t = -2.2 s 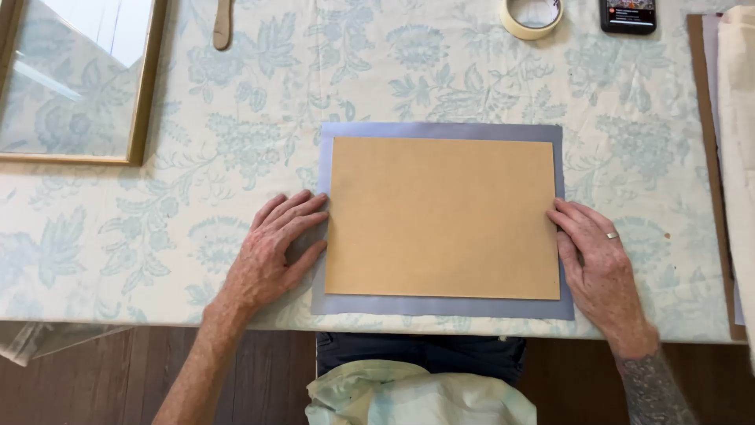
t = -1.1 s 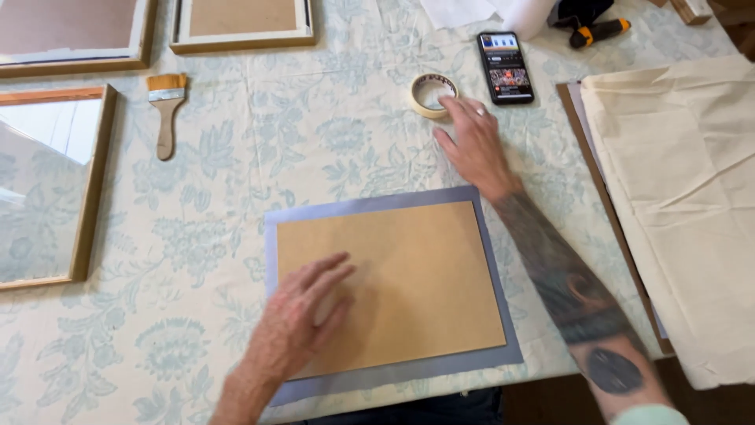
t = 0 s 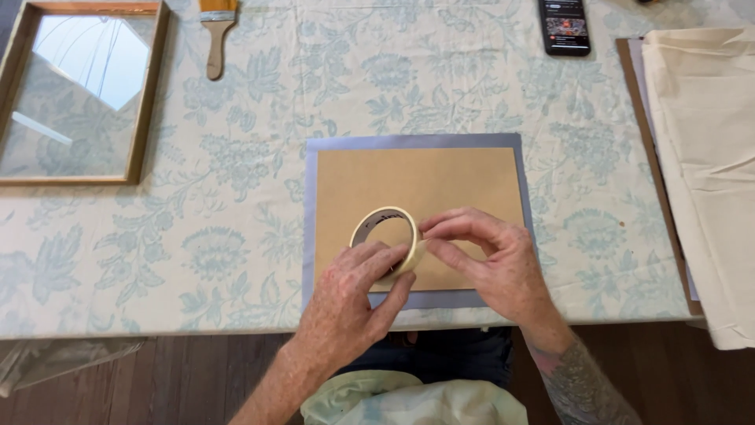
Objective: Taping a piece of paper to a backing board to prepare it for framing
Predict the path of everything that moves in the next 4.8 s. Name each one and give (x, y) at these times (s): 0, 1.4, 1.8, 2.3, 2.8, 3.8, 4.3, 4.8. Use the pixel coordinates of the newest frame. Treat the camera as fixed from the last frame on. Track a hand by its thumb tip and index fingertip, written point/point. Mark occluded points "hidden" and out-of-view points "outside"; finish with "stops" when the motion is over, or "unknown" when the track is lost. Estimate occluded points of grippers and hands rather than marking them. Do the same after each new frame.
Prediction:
roll of cream masking tape: (385, 241) hidden (360, 266) (232, 232) (240, 237) stops
small strip of masking tape: hidden hidden (404, 261) (479, 320) (455, 323) (422, 315) (417, 314) (417, 311)
left hand: (412, 275)/(414, 258) (436, 248)/(436, 254) (392, 252)/(402, 259) (275, 233)/(274, 198) (393, 322)/(393, 299) (391, 294)/(398, 295) (394, 296)/(400, 297) (396, 297)/(401, 303)
right hand: (429, 245)/(427, 243) (435, 253)/(438, 244) (398, 262)/(401, 262) (478, 333)/(480, 320) (462, 329)/(458, 324) (440, 319)/(433, 317) stops

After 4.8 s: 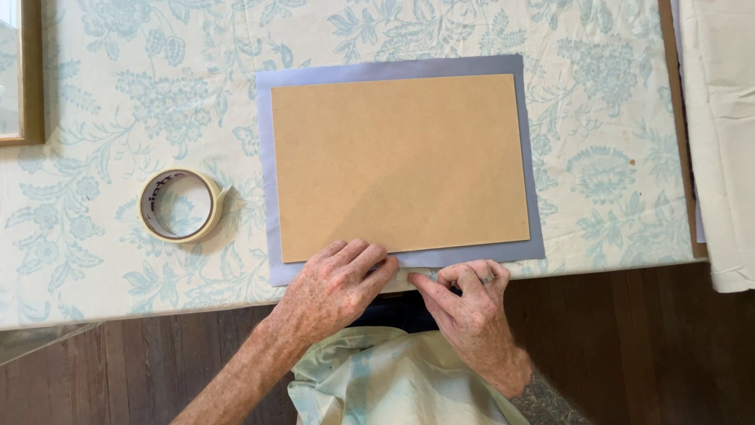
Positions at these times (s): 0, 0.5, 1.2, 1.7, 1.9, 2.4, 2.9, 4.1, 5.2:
small strip of masking tape: (402, 275) (404, 274) (406, 273) (407, 273) (406, 274) (411, 274) (415, 275) (418, 271) (411, 235)
left hand: (377, 262)/(383, 268) (382, 266)/(387, 266) (386, 270)/(394, 265) (389, 272)/(395, 266) (388, 269)/(391, 266) (403, 287)/(405, 263) (412, 300)/(406, 265) (403, 276)/(403, 266) (401, 239)/(396, 242)
right hand: (421, 280)/(414, 278) (421, 279)/(413, 276) (419, 280)/(413, 276) (416, 280)/(412, 277) (418, 280)/(411, 277) (422, 279)/(413, 277) (435, 278)/(421, 267) (431, 268)/(430, 265) (424, 236)/(430, 238)

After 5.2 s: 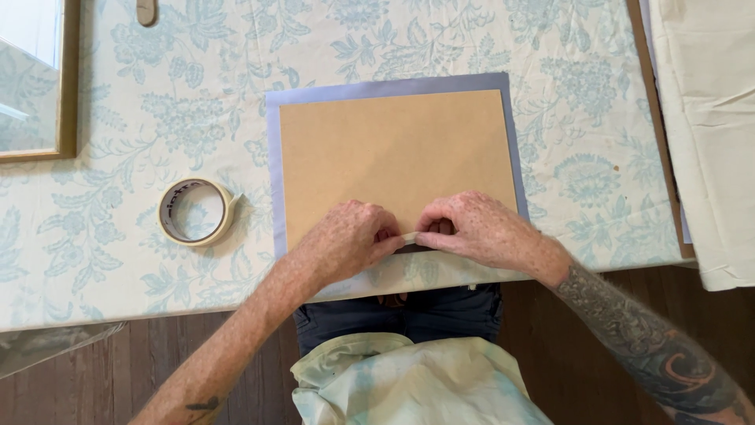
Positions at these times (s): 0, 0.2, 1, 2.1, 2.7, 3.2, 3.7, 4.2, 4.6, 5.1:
left hand: (399, 241)/(395, 245) (398, 238)/(393, 242) (397, 236)/(393, 240) (401, 236)/(394, 237) (397, 237)/(389, 239) (396, 236)/(389, 236) (401, 239)/(393, 234) (396, 236)/(390, 227) (395, 233)/(390, 220) (389, 238)/(384, 218)
right hand: (420, 237)/(425, 240) (420, 238)/(430, 240) (415, 244)/(426, 234) (416, 238)/(427, 233) (417, 237)/(432, 233) (415, 237)/(431, 231) (416, 241)/(425, 231) (413, 239)/(426, 232) (415, 237)/(427, 225) (410, 242)/(423, 217)

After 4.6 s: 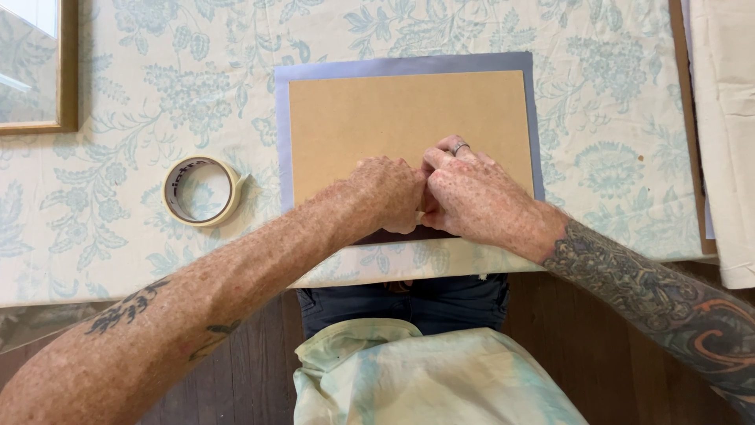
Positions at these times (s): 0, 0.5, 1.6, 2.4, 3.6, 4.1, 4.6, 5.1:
roll of cream masking tape: (202, 190) (202, 190) (202, 190) (202, 190) (205, 193) (224, 196) (202, 200) (159, 165)
small strip of masking tape: hidden hidden hidden hidden (253, 181) (257, 180) (217, 183) (269, 177)
left hand: (408, 216)/(402, 202) (403, 221)/(396, 200) (422, 222)/(384, 205) (404, 197)/(375, 166) (244, 198)/(246, 172) (251, 184)/(257, 182) (209, 184)/(223, 190) (197, 158)/(202, 143)
right hand: (429, 221)/(442, 209) (425, 226)/(438, 200) (429, 222)/(444, 198) (453, 181)/(448, 158) (259, 185)/(249, 160) (255, 186)/(253, 174) (216, 181)/(215, 179) (267, 201)/(262, 162)

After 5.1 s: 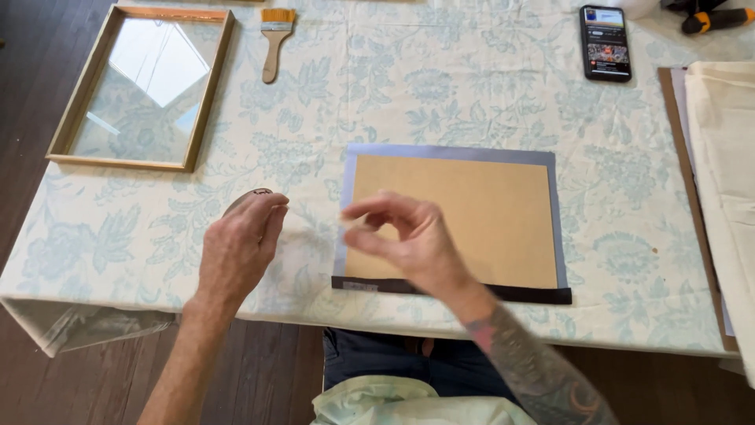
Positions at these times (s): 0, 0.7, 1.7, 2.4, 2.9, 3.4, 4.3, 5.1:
small strip of masking tape: (343, 226) (436, 174) (449, 122) (444, 135) stops
left hand: (281, 207)/(287, 197) (395, 152)/(417, 183) (442, 120)/(441, 119) (425, 154)/(423, 152) (426, 155)/(424, 153) (425, 152)/(423, 150) (455, 178)/(444, 153) (459, 181)/(445, 147)
right hand: (339, 242)/(341, 214) (455, 187)/(458, 185) (456, 119)/(459, 122) (456, 134)/(454, 131) (451, 138)/(452, 135) (451, 140)/(451, 138) (453, 139)/(452, 137) (465, 153)/(462, 150)

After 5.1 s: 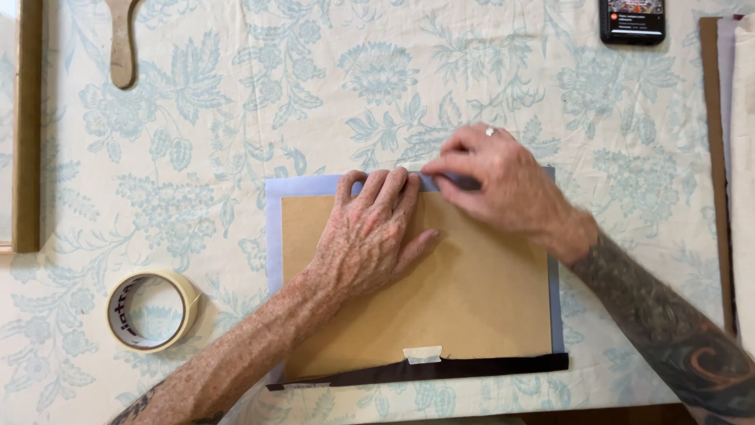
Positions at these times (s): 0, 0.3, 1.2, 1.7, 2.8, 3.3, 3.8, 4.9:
lavender paper sheet with dark reverse: (414, 275) (414, 275) (414, 275) (415, 276) (418, 293) stops
small strip of masking tape: (412, 166) (419, 166) (419, 166) (414, 170) (421, 216) stops
left hand: (435, 232)/(414, 179) (420, 223)/(403, 174) (417, 208)/(404, 176) (404, 184)/(406, 167) (407, 215)/(408, 215) (406, 216)/(406, 217) (406, 216)/(404, 219) (402, 223)/(399, 222)
right hand: (442, 183)/(437, 177) (439, 184)/(436, 185) (444, 166)/(435, 160) (424, 177)/(421, 168) (438, 213)/(438, 213) (437, 218)/(436, 216) (435, 222)/(431, 216) (439, 224)/(430, 217)

